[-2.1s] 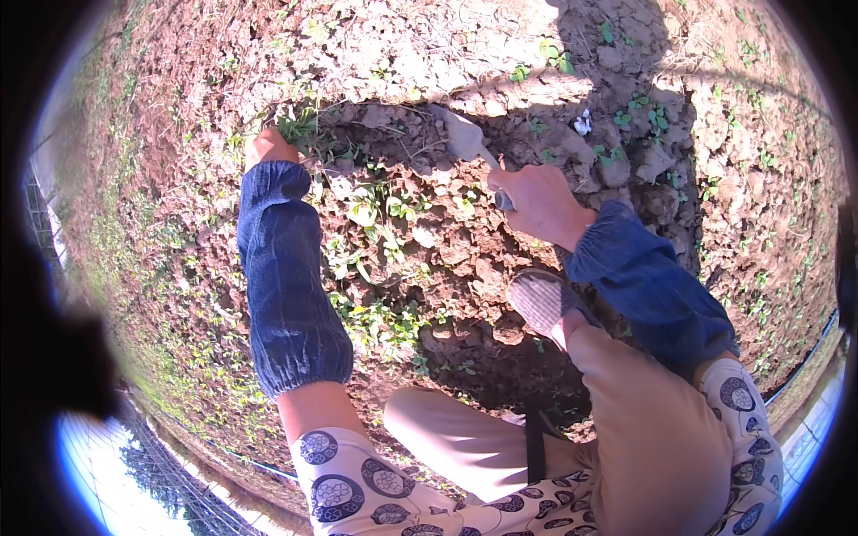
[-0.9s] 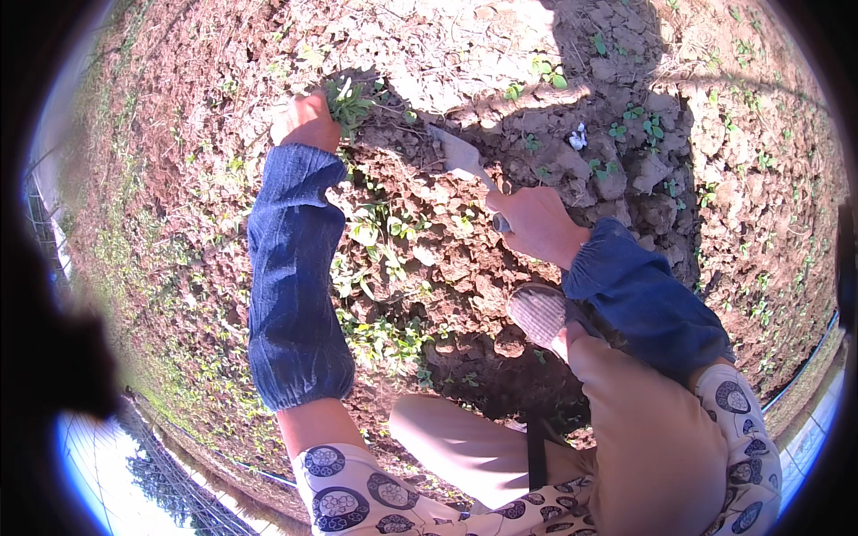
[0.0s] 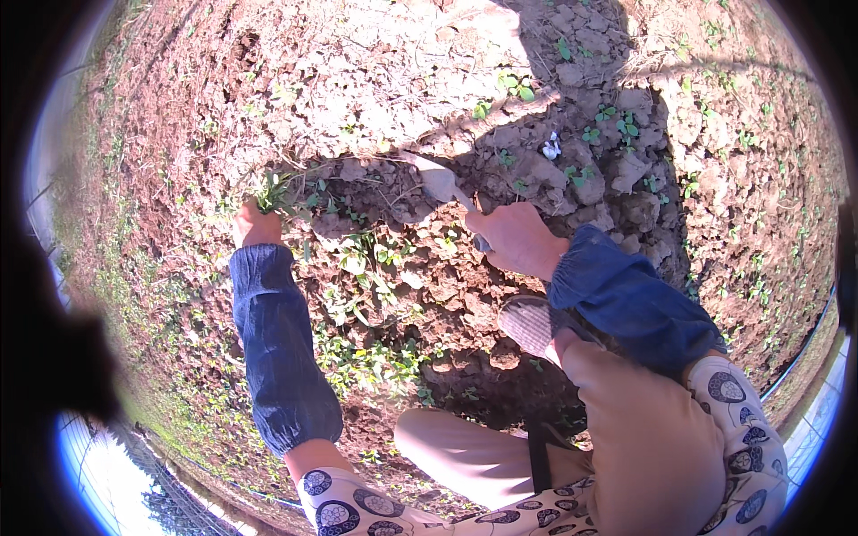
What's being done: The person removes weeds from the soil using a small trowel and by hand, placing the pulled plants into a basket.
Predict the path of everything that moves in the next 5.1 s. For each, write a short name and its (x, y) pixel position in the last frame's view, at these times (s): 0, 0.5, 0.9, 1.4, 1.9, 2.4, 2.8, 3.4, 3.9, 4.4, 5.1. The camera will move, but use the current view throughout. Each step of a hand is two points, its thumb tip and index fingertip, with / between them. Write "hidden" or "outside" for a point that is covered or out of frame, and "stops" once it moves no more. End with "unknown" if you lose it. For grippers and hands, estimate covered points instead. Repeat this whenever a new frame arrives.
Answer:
thick bunch of leafy weeds: (272, 193) (325, 100) (328, 94) (321, 224) (292, 221) (335, 203) (334, 166) (403, 233) (383, 178) (345, 257) (322, 249)
left hand: (267, 212)/(260, 201) (299, 107)/(296, 80) (307, 124)/(305, 94) (317, 245)/(291, 218) (282, 234)/(274, 228) (320, 225)/(306, 181) (321, 189)/(308, 156) (378, 250)/(377, 223) (372, 206)/(351, 177) (341, 276)/(312, 247) (318, 264)/(315, 251)

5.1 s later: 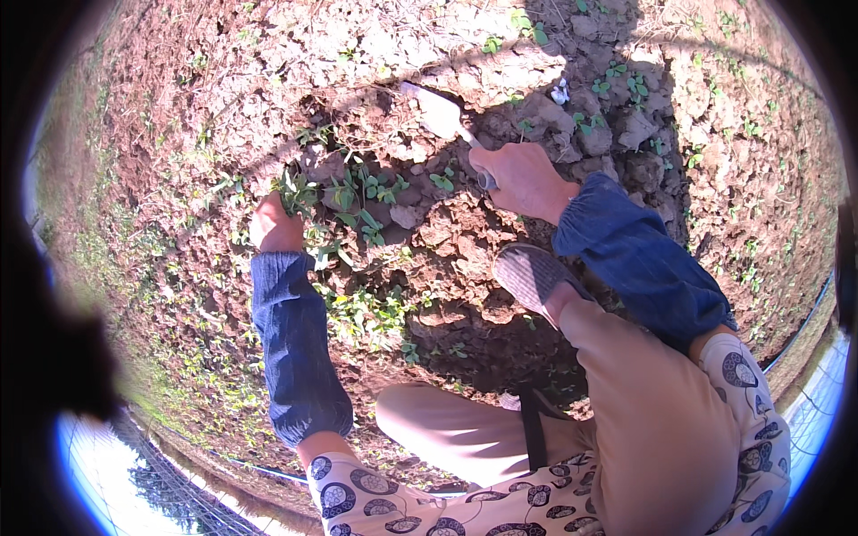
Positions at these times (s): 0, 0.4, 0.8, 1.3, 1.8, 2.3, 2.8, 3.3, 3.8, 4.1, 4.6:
small metal trowel: (449, 122) (443, 124) (441, 124) (443, 127) (477, 131) (542, 104) (493, 145) (441, 256) (399, 160) (406, 161) (406, 155)
thick bunch of leafy weeds: (295, 193) (315, 101) (315, 108) (313, 233) (341, 493) outside (487, 500) hidden hidden hidden hidden
left hand: (290, 210)/(288, 196) (314, 126)/(307, 120) (318, 119)/(294, 121) (309, 224)/(301, 213) (348, 488)/(340, 484) outside (483, 502)/(478, 498) (359, 451)/(353, 439) (347, 195)/(349, 160) (341, 178)/(340, 151) (357, 168)/(351, 163)
right hand: (497, 188)/(488, 171) (492, 190)/(480, 170) (490, 188)/(483, 173) (487, 179)/(470, 159) (458, 135)/(451, 128) (467, 88)/(458, 84) (516, 142)/(508, 135) (480, 265)/(472, 250) (451, 190)/(440, 180) (458, 198)/(435, 178) (461, 196)/(448, 179)

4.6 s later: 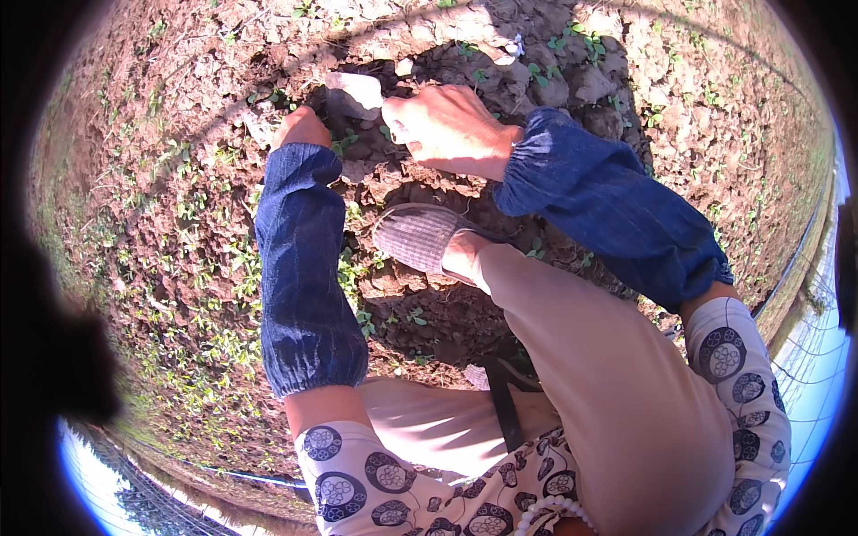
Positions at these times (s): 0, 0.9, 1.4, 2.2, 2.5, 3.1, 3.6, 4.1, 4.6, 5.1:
small metal trowel: (365, 98) (383, 101) (383, 125) (393, 128) (381, 124) (394, 133) (402, 131) (382, 128) (394, 124) (389, 127)
small bunch of thin-stemmed weeds: hidden hidden hidden hidden hidden (322, 151) (290, 149) (317, 209) (312, 130) (304, 132)
left hand: (314, 126)/(308, 122) (343, 137)/(336, 135) (338, 144)/(334, 143) (346, 144)/(340, 143) (348, 142)/(346, 143) (348, 148)/(347, 151) (275, 145)/(277, 145) (302, 203)/(300, 198) (317, 137)/(298, 145) (304, 137)/(296, 141)
right hand: (420, 140)/(407, 121) (436, 145)/(425, 127) (428, 169)/(421, 153) (438, 152)/(427, 142) (422, 150)/(412, 139) (436, 152)/(429, 144) (442, 165)/(425, 143) (439, 175)/(425, 158) (445, 161)/(428, 145) (441, 161)/(427, 147)

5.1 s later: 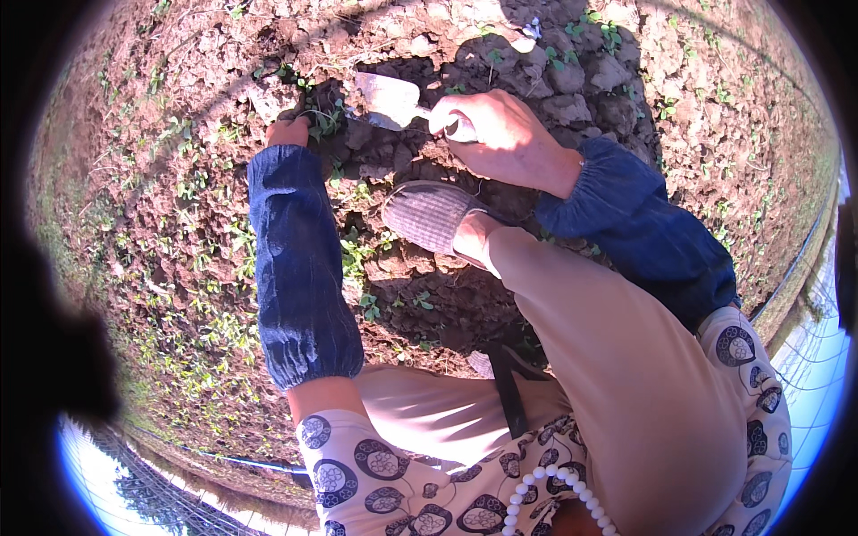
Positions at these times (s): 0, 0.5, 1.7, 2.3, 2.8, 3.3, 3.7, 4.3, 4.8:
small metal trowel: (401, 105) (416, 105) (339, 183) (249, 227) (286, 197) (282, 197) (279, 199) (290, 202) (316, 202)
small bunch of thin-stemmed weeds: (307, 113) (300, 184) (224, 215) (223, 208) (186, 219) (198, 227) (251, 188) (209, 210) (240, 143)
left hand: (307, 118)/(298, 123) (302, 177)/(310, 178) (227, 220)/(237, 218) (231, 207)/(238, 204) (196, 220)/(202, 214) (213, 231)/(225, 232) (261, 197)/(249, 192) (218, 221)/(213, 216) (238, 171)/(228, 174)
right hand: (454, 140)/(440, 126) (467, 140)/(456, 126) (408, 192)/(387, 191) (302, 228)/(301, 225) (326, 199)/(319, 197) (324, 206)/(323, 201) (321, 200)/(316, 200) (334, 216)/(335, 211) (360, 218)/(360, 211)

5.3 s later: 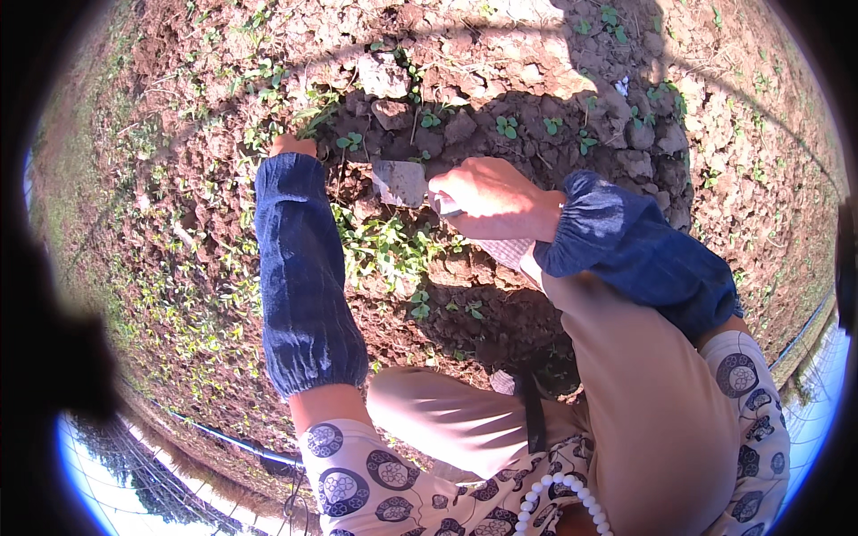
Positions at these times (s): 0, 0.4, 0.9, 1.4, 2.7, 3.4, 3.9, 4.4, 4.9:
small metal trowel: (410, 186) (414, 186) (413, 186) (417, 184) (406, 188) (410, 188) (409, 190) (413, 190) (442, 181)
small bunch of thin-stemmed weeds: (312, 119) (298, 143) (346, 85) (352, 91) (289, 164) (258, 205) (264, 178) (264, 178) (359, 196)
left hand: (312, 138)/(296, 141) (302, 151)/(305, 152) (343, 103)/(330, 90) (348, 112)/(339, 94) (290, 187)/(277, 168) (258, 219)/(254, 216) (260, 196)/(252, 196) (265, 204)/(257, 201) (354, 213)/(341, 196)
right hand: (455, 215)/(453, 204) (466, 216)/(453, 205) (466, 214)/(452, 203) (475, 214)/(462, 203) (462, 211)/(453, 205) (465, 211)/(458, 205) (461, 211)/(453, 200) (465, 208)/(457, 201) (499, 199)/(497, 190)

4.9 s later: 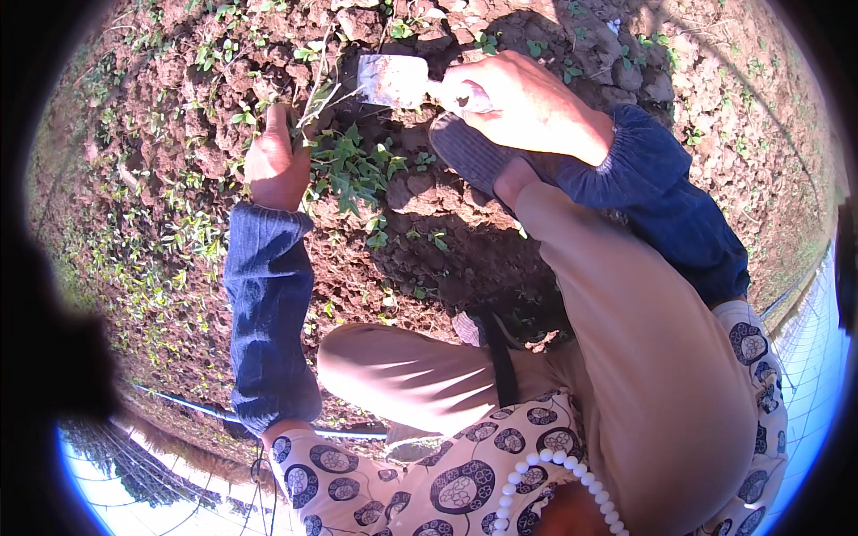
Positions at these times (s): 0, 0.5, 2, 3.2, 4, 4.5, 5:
small metal trowel: (409, 83) (421, 119) (385, 129) (412, 106) (374, 160) (411, 149) (421, 144)
small bunch of thin-stemmed weeds: (311, 111) (328, 82) (365, 143) (255, 148) (347, 170) (347, 151) (362, 140)
left hand: (304, 130)/(291, 112) (324, 99)/(326, 75) (379, 148)/(374, 148) (273, 162)/(274, 156) (358, 170)/(355, 153) (350, 171)/(347, 164) (371, 155)/(367, 152)
right hand: (474, 107)/(472, 96) (477, 140)/(470, 128) (426, 134)/(419, 126) (461, 135)/(464, 122) (387, 166)/(374, 155) (442, 153)/(440, 145) (459, 141)/(455, 136)

